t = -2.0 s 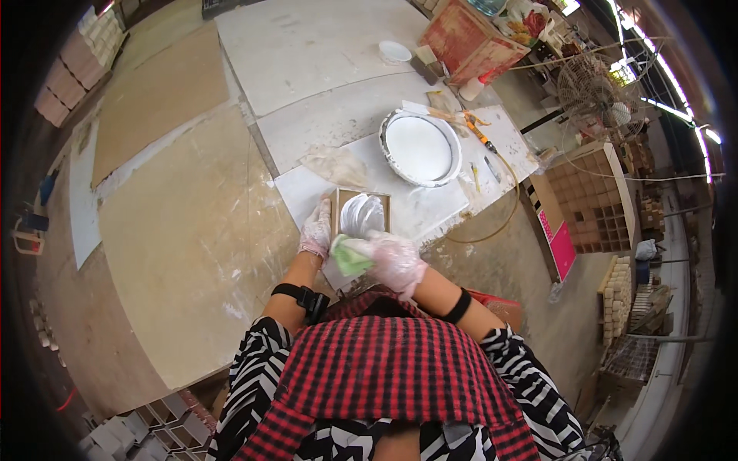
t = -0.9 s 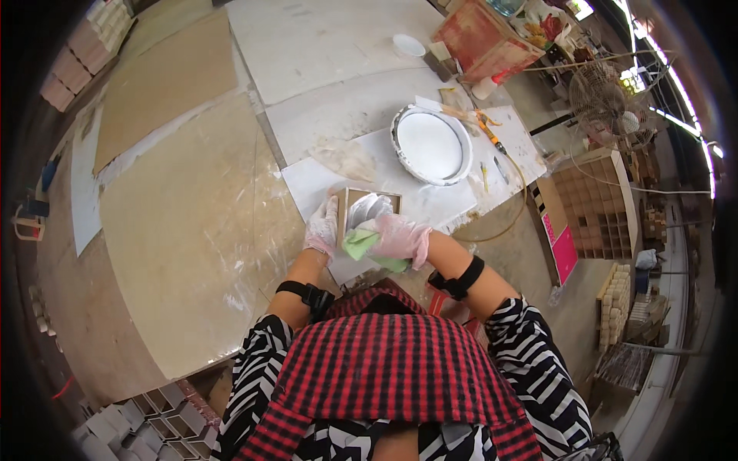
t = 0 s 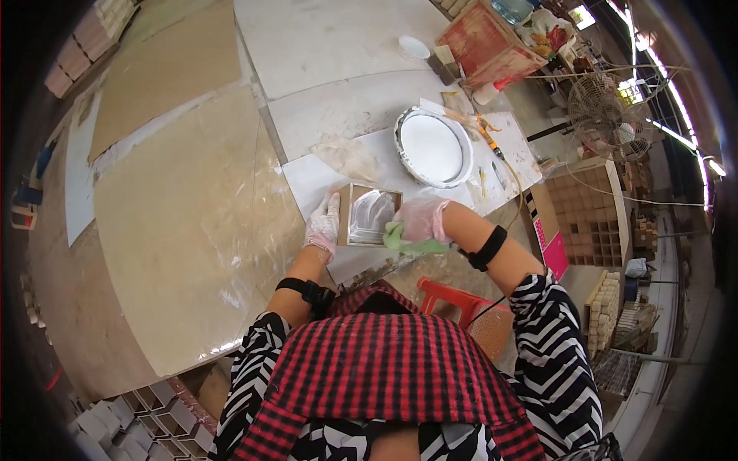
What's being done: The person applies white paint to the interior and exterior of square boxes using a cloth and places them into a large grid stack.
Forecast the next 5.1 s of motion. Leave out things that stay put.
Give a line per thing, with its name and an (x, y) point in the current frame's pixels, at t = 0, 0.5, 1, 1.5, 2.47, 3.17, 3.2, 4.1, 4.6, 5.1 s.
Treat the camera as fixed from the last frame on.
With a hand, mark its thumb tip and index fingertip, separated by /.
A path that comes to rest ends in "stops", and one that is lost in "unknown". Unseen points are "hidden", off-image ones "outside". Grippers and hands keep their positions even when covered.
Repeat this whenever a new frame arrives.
green cloth: (404, 241) (388, 218) (366, 230) (356, 231) (362, 220) (352, 209) (353, 208) (362, 208) (417, 216) (395, 254)
left hand: (334, 196)/(331, 192) (335, 194)/(332, 194) (333, 196)/(333, 193) (331, 196)/(333, 195) (327, 196)/(329, 198) (327, 196)/(331, 197) (329, 195)/(332, 197) (335, 198)/(334, 195) (345, 189)/(337, 183) (354, 191)/(346, 186)
right hand: (404, 233)/(400, 229) (396, 223)/(407, 218) (365, 232)/(367, 231) (356, 230)/(355, 222) (359, 216)/(360, 205) (359, 205)/(360, 200) (362, 202)/(363, 198) (376, 204)/(377, 201) (419, 219)/(420, 210) (404, 254)/(403, 253)

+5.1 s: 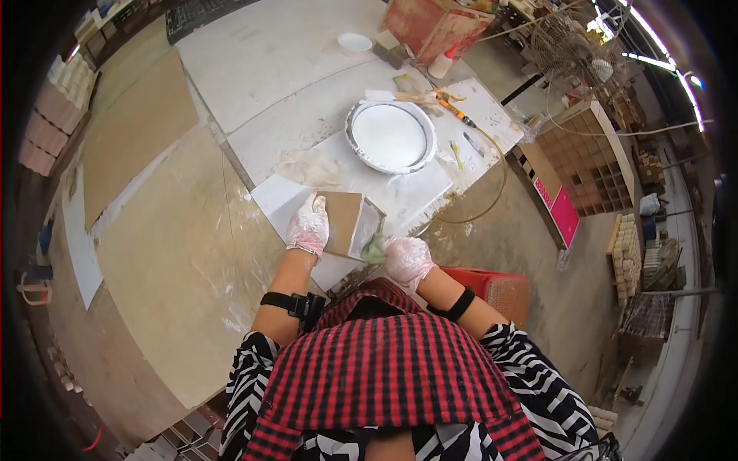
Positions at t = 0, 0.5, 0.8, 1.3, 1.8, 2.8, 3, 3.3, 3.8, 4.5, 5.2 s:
square wooden box: (349, 225) (349, 228) (351, 226) (312, 221) stops
green cloth: (374, 250) (375, 254) (379, 262) (389, 242) (366, 237) (388, 230) (407, 224) (412, 220) (408, 217) (397, 217) (411, 234)
left hand: (319, 199)/(314, 196) (325, 198)/(319, 192) (320, 195)/(317, 192) (278, 201)/(273, 185) (353, 235)/(367, 210) (377, 223)/(380, 198) (399, 221)/(403, 201) (410, 222)/(412, 206) (404, 222)/(407, 205) (395, 220)/(396, 199) (417, 245)/(413, 209)
right hand: (382, 248)/(382, 247) (388, 251)/(389, 242) (378, 258)/(385, 253) (385, 241)/(379, 220) (374, 240)/(372, 215) (398, 235)/(408, 197) (410, 232)/(420, 192) (429, 205)/(431, 181) (421, 219)/(424, 174) (408, 223)/(410, 182) (413, 248)/(400, 193)

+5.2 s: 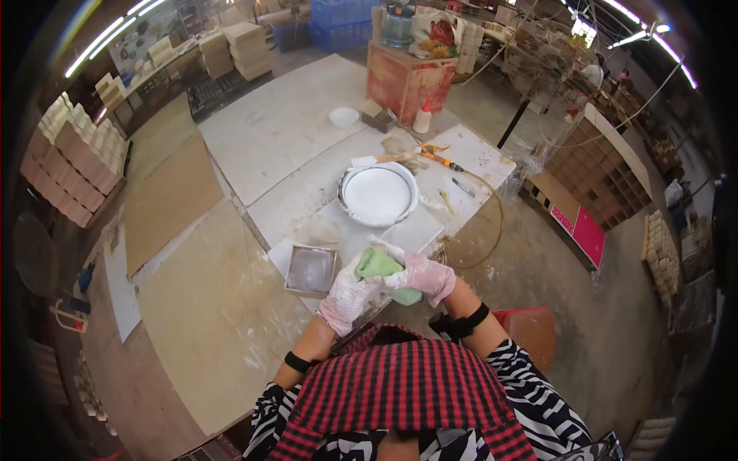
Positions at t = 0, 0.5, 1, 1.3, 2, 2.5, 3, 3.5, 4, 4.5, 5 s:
square wooden box: (312, 271) (312, 271) (324, 273) (347, 274) (342, 286) (344, 289) (351, 285) (353, 281) (358, 278) (364, 274) (356, 281)
green cloth: (383, 271) (375, 294) (333, 260) (356, 259) (330, 260) (332, 261) (334, 269) (329, 286) (345, 261) (370, 261) (379, 289)
left hand: (385, 278)/(383, 250) (340, 295)/(329, 265) (290, 268)/(292, 262) (313, 256)/(315, 258) (308, 269)/(324, 267) (312, 274)/(327, 267) (316, 274)/(329, 269) (313, 269)/(323, 267) (319, 260)/(324, 261) (326, 254)/(329, 256) (320, 258)/(328, 262)
right hand: (383, 281)/(375, 239) (370, 279)/(364, 285) (338, 268)/(338, 240) (361, 271)/(357, 242) (334, 261)/(339, 258) (330, 266)/(334, 258) (337, 281)/(327, 274) (338, 294)/(326, 291) (344, 265)/(348, 257) (370, 276)/(377, 269) (382, 290)/(373, 269)

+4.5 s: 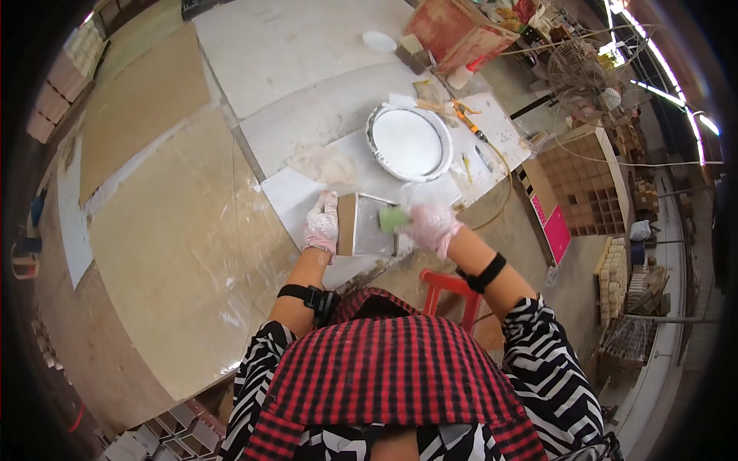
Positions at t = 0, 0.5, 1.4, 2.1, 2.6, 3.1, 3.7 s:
square wooden box: (367, 225) (355, 229) (340, 204) (325, 213) (325, 213) (329, 203) (328, 207)
green cloth: (393, 219) (397, 253) (399, 204) (342, 174) (349, 199) (301, 247) (323, 251)
left hand: (330, 195)/(329, 196) (321, 198)/(325, 202) (310, 197)/(308, 187) (352, 247)/(332, 234) (341, 246)/(326, 246) (313, 241)/(293, 206) (315, 248)/(305, 210)
right hand: (393, 238)/(397, 229) (399, 254)/(394, 229) (396, 203)/(396, 185) (348, 187)/(341, 161) (354, 225)/(339, 210) (328, 242)/(301, 237) (362, 255)/(329, 247)

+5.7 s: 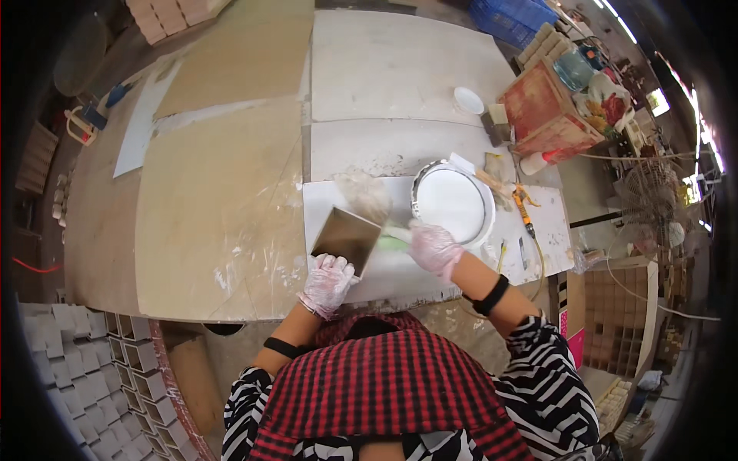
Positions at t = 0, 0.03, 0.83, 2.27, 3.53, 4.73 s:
green cloth: (393, 240) (402, 245) (466, 217) (335, 220) (381, 249) (323, 260)
left hand: (353, 281)/(348, 272) (352, 281)/(348, 272) (359, 287)/(357, 250) (332, 259)/(338, 251) (333, 260)/(344, 252) (335, 263)/(343, 256)
right hand: (397, 235)/(383, 223) (407, 240)/(395, 227) (464, 214)/(466, 213) (339, 223)/(334, 206) (383, 257)/(373, 235) (333, 256)/(317, 236)

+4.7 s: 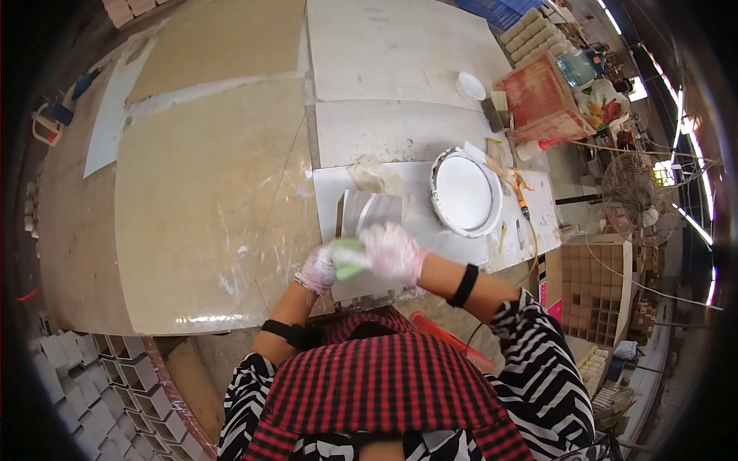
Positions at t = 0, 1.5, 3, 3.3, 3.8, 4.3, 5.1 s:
square wooden box: (369, 219) (379, 234) (320, 211) (314, 213) (339, 235) (341, 220) (344, 237)
green cloth: (349, 257) (435, 229) (395, 210) (403, 215) (358, 211) (321, 272) (397, 182)
left hand: (352, 255)/(358, 247) (357, 216)/(380, 206) (296, 201)/(317, 182) (290, 197)/(319, 180) (323, 204)/(356, 194) (320, 204)/(355, 201) (322, 214)/(350, 207)
right hand: (359, 251)/(341, 232) (444, 220)/(430, 209) (402, 233)/(386, 204) (406, 234)/(393, 206) (372, 241)/(341, 216) (345, 266)/(304, 253) (388, 186)/(385, 152)

